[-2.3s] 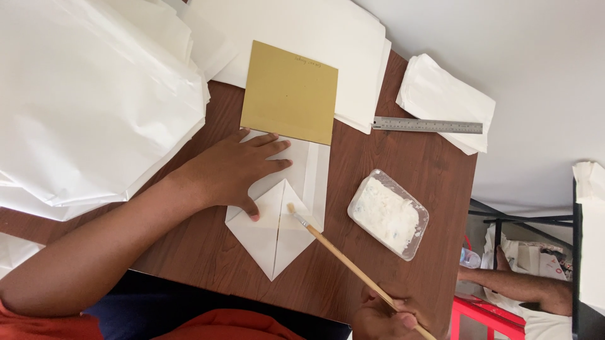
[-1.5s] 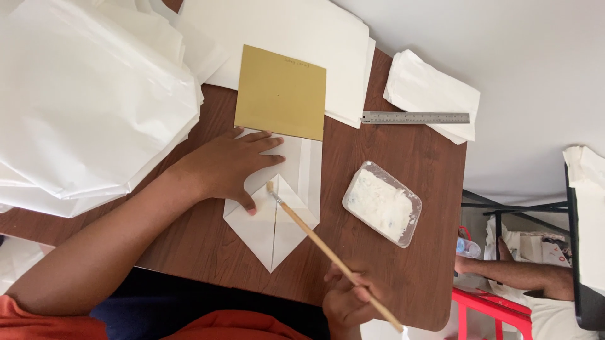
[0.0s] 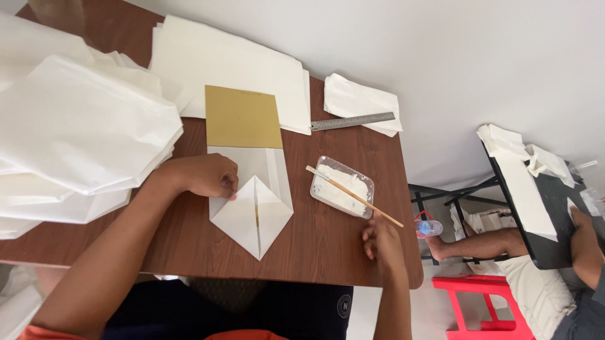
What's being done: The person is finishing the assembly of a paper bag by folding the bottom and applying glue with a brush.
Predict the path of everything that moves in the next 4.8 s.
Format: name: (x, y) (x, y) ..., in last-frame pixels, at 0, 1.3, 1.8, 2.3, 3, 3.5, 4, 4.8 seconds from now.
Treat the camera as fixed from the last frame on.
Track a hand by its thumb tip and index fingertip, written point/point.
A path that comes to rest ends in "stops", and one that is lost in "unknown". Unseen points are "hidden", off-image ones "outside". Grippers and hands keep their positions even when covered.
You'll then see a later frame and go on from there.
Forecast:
left hand: (233, 195)/(231, 197) (239, 201)/(242, 199) (236, 197)/(241, 198) (236, 203)/(246, 199) (235, 199)/(243, 200) (263, 206)/(242, 207) (268, 219)/(243, 210) (250, 209)/(246, 205)
right hand: (378, 212)/(367, 224) (284, 198)/(280, 194) (284, 199)/(282, 199) (274, 203)/(272, 193) (274, 214)/(267, 209) (268, 211)/(273, 192) (283, 203)/(273, 196) (305, 214)/(286, 219)

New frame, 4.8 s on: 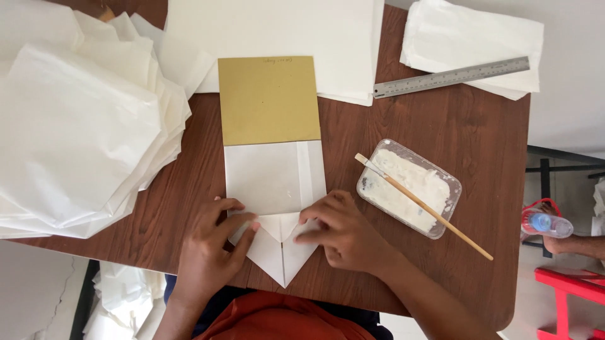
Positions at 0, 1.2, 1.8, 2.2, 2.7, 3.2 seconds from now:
wooden glue brush: (423, 206) (423, 206) (423, 206) (423, 206) (428, 207) (496, 244)
white paper bag with yellow cardboard insert: (275, 177) (280, 178) (291, 122) (288, 119) stops
left hand: (253, 225)/(250, 217) (287, 240)/(254, 192) (285, 182)/(270, 137) (277, 174)/(280, 146) (284, 160)/(308, 138) (278, 169)/(303, 153)
right hand: (329, 230)/(300, 240) (331, 215)/(323, 211) (362, 219)/(358, 210) (505, 237)/(497, 236) (495, 239)/(491, 239) outside/(562, 302)

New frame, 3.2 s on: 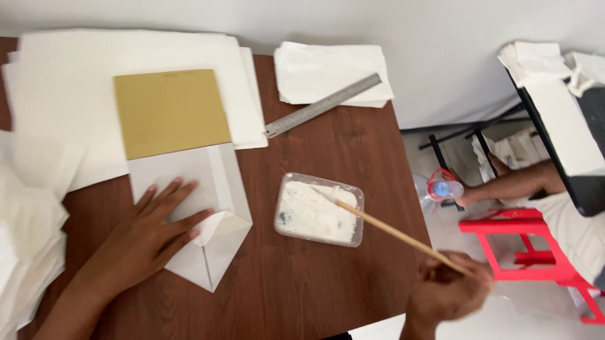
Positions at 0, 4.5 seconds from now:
wooden glue brush: (397, 233) (369, 258)
left hand: (192, 236)/(213, 211) (203, 234)/(197, 188)
right hand: (486, 282)/(455, 261) (428, 301)/(405, 311)

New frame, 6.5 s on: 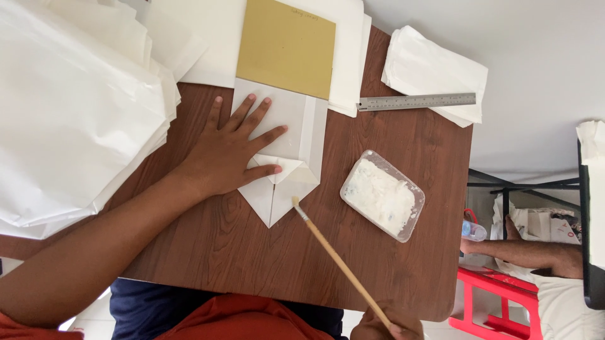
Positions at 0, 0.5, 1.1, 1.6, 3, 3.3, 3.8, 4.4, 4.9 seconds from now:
wooden glue brush: (344, 268) (337, 267) (344, 276) (347, 263) (342, 271) (350, 257) (339, 259) (336, 258) (342, 267)
right hand: (386, 313)/(379, 335) (406, 319)/(393, 325) (401, 293)/(413, 319) (395, 285)/(411, 321) (394, 299)/(403, 320) (403, 298)/(393, 314) (422, 323)/(395, 308) (392, 286)/(383, 297) (420, 315)/(389, 299)

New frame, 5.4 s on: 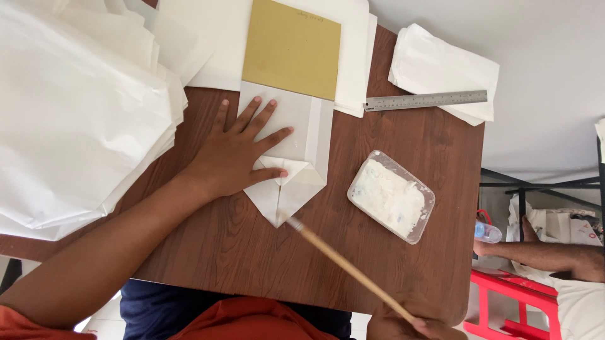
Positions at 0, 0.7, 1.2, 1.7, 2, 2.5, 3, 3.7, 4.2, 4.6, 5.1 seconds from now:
wooden glue brush: (352, 270) (419, 220) (402, 199) stops
white paper bag with yellow cardboard insert: (285, 123) (285, 123) (285, 123) (285, 123) (285, 123) (287, 131) (286, 132) (286, 142) stops
left hand: (284, 173)/(290, 127) (290, 185)/(294, 128) (287, 174)/(295, 129) (286, 188)/(292, 129) (287, 193)/(294, 128) (280, 192)/(286, 145) (254, 210)/(264, 221) (271, 228)/(281, 228) (278, 232)/(288, 234) (269, 223)/(266, 218) (268, 220)/(267, 219)
right hand: (399, 272)/(422, 322) (493, 264)/(472, 255) (451, 233)/(432, 227) (332, 254)/(331, 254) (271, 238)/(281, 234) (279, 234)/(280, 235) (284, 239)/(296, 214) (305, 225)/(308, 223) (306, 223)/(313, 222) (308, 223)/(312, 221) (312, 219)/(317, 214)

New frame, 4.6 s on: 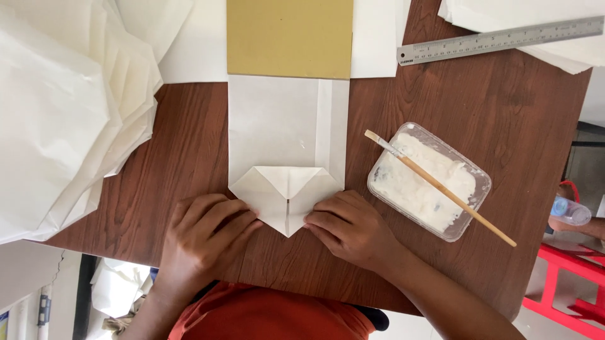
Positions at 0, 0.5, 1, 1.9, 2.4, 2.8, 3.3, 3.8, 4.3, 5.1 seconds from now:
left hand: (259, 221)/(253, 216) (257, 217)/(255, 218) (265, 216)/(257, 211) (274, 202)/(273, 202) (274, 196)/(270, 201) (276, 190)/(266, 182) (278, 186)/(267, 170) (277, 187)/(266, 171) (276, 184)/(265, 171) (258, 215)/(266, 179)
right hand: (305, 221)/(310, 220) (309, 218)/(313, 214) (308, 215)/(307, 206) (299, 204)/(306, 204) (300, 196)/(307, 202) (299, 196)/(307, 203) (308, 207)/(315, 190) (301, 197)/(312, 176) (283, 198)/(302, 167) (294, 190)/(300, 180)

